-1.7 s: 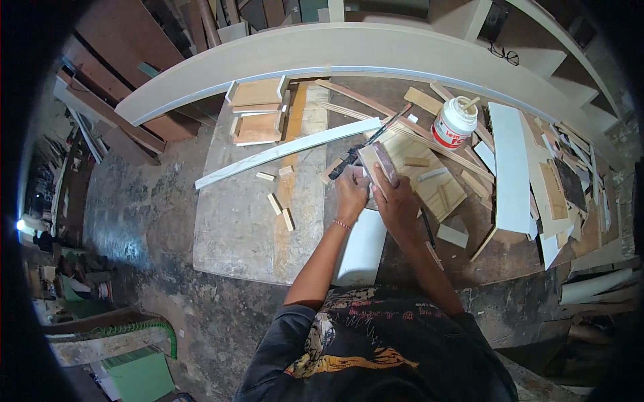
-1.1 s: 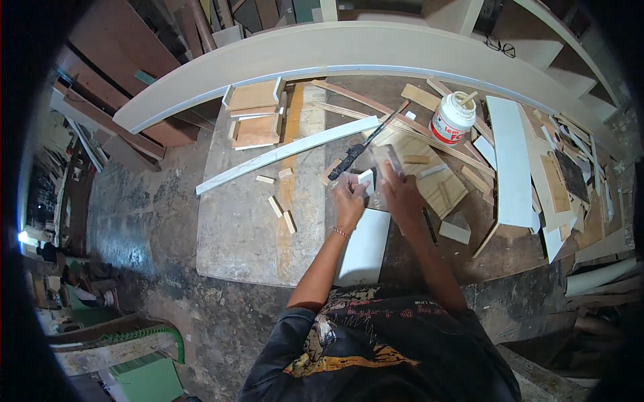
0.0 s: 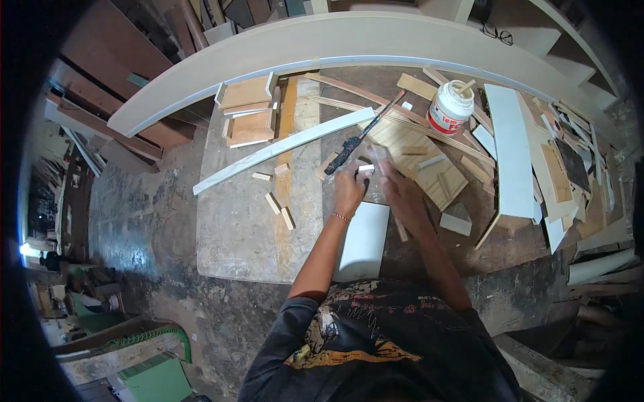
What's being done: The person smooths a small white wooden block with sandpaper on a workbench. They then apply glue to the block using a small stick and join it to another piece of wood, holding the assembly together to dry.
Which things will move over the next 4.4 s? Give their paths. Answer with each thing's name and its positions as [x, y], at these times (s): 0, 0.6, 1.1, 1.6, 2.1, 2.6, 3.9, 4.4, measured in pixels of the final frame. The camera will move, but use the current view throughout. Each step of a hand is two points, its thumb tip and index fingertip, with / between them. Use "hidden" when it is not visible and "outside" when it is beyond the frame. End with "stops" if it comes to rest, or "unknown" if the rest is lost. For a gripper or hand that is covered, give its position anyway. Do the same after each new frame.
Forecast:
wooden sanding block with sandpaper: [385, 171] [392, 172] [384, 179] [383, 181] [384, 171] [400, 189] [391, 171] [399, 191]
left hand: [365, 174]/[364, 170] [365, 172]/[366, 164] [366, 180]/[359, 161] [372, 181]/[362, 154] [371, 180]/[369, 167] stops
right hand: [385, 180]/[387, 160] [393, 183]/[393, 168] [387, 188]/[385, 174] [387, 195]/[388, 180] [382, 185]/[386, 163] [399, 209]/[402, 187] [385, 188]/[388, 164] [395, 213]/[399, 187]

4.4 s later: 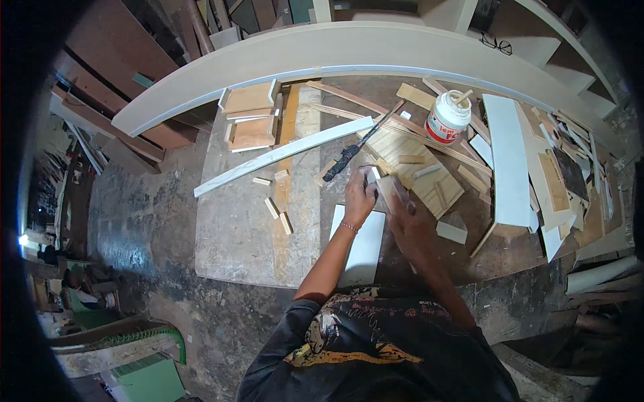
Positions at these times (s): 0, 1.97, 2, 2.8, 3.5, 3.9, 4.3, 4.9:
small white wooden block: [373, 175] [368, 173] [369, 173] [366, 175] [367, 186] [364, 185] [372, 185] [361, 190]
wooden sanding block with sandpaper: [395, 198] [398, 193] [398, 192] [391, 193] [383, 178] [390, 171] [386, 166] [375, 184]
left hand: [372, 184]/[369, 171] [370, 183]/[367, 171] [370, 183]/[367, 171] [365, 185]/[363, 173] [367, 183]/[368, 178] [366, 181]/[365, 175] [373, 190]/[370, 179] [365, 195]/[364, 180]
right hand: [391, 220]/[396, 195] [398, 212]/[402, 188] [396, 210]/[400, 187] [389, 212]/[391, 191] [384, 198]/[387, 175] [386, 190]/[391, 168] [385, 181]/[387, 160] [377, 202]/[379, 181]

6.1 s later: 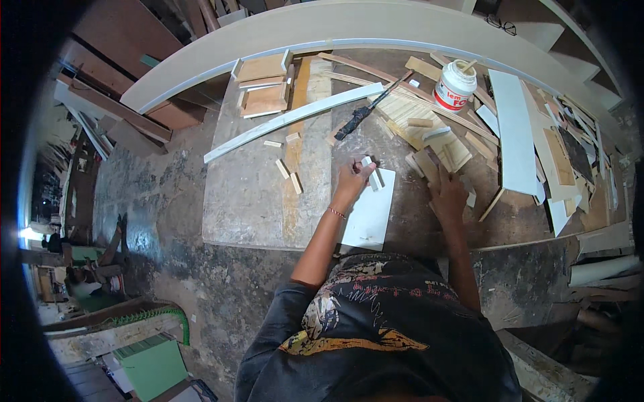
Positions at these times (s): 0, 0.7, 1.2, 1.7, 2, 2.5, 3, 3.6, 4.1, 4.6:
small white wooden block: [371, 172] [371, 182] [367, 170] [368, 170] [370, 170] [367, 168] [368, 168] [410, 131] [451, 92] [451, 98]
wooden sanding block with sandpaper: [434, 176] [445, 185] stops
white rectangular panel: [367, 209] [367, 209] [367, 209] [377, 209] stops
left hand: [374, 166]/[370, 166] [367, 169]/[364, 178] [341, 181]/[335, 178] [360, 207]/[349, 195] [353, 199]/[346, 193] [357, 177]/[352, 163] [361, 176]/[356, 166] [411, 134]/[406, 132] [451, 89]/[452, 89] [448, 94]/[452, 95]
right hand: [432, 184]/[443, 164] [375, 193]/[377, 172] [375, 174]/[379, 168] [379, 174]/[382, 165] [386, 170]/[383, 157] [383, 168]/[377, 157] [383, 168]/[379, 161] [440, 117]/[439, 106] [464, 68]/[473, 63] [473, 56]/[476, 54]

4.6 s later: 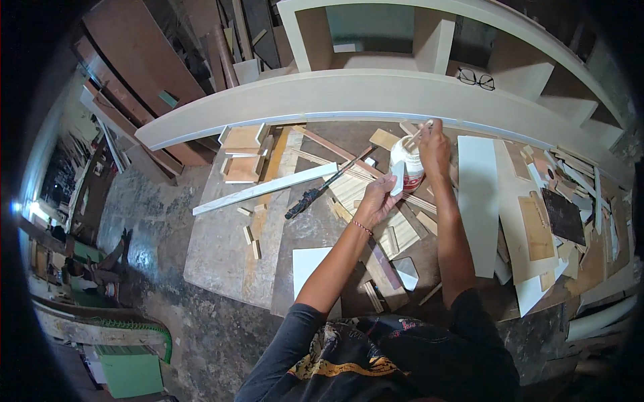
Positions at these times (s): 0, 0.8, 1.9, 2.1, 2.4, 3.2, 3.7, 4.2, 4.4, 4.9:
small white wooden block: [397, 178] [357, 194] [338, 211] [338, 212] [342, 214] [347, 216] [349, 216] [350, 214] [349, 213] [343, 213]
wooden glue stick: [418, 135] [396, 173] [378, 194] [377, 194] [377, 195] [391, 192] [395, 187] [394, 187] [393, 188] [384, 200]
left hand: [394, 175]/[400, 174] [353, 193]/[366, 188] [337, 217]/[334, 198] [334, 217]/[339, 201] [337, 218]/[345, 204] [342, 220]/[351, 205] [344, 221]/[354, 207] [344, 221]/[355, 206] [343, 220]/[354, 205] [336, 218]/[347, 206]
right hand: [424, 129]/[430, 125] [434, 170]/[424, 163] [396, 188]/[391, 181] [394, 188]/[389, 181] [393, 188]/[388, 182] [406, 182]/[402, 178] [407, 180]/[404, 177] [411, 182]/[407, 178] [410, 184]/[406, 180] [403, 191]/[401, 187]

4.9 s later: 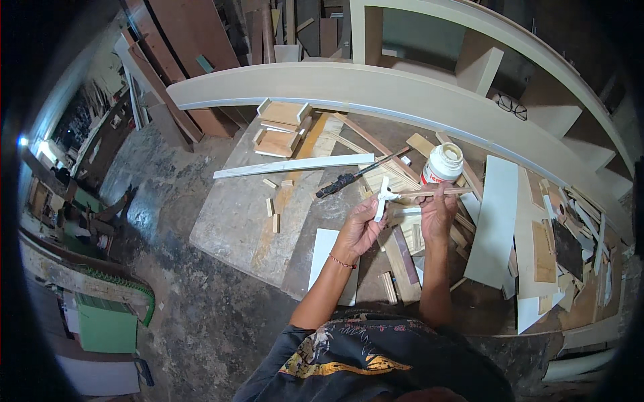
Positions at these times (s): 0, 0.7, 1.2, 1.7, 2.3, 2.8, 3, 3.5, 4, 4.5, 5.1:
right hand: [442, 188]/[439, 185] [442, 182]/[437, 181] [443, 179]/[438, 177] [440, 180]/[435, 179] [435, 182]/[430, 181] [438, 180]/[432, 178] [440, 178]/[437, 177] [435, 182]/[429, 184] [432, 181]/[423, 184] [441, 182]/[435, 185] [435, 184]/[431, 185]

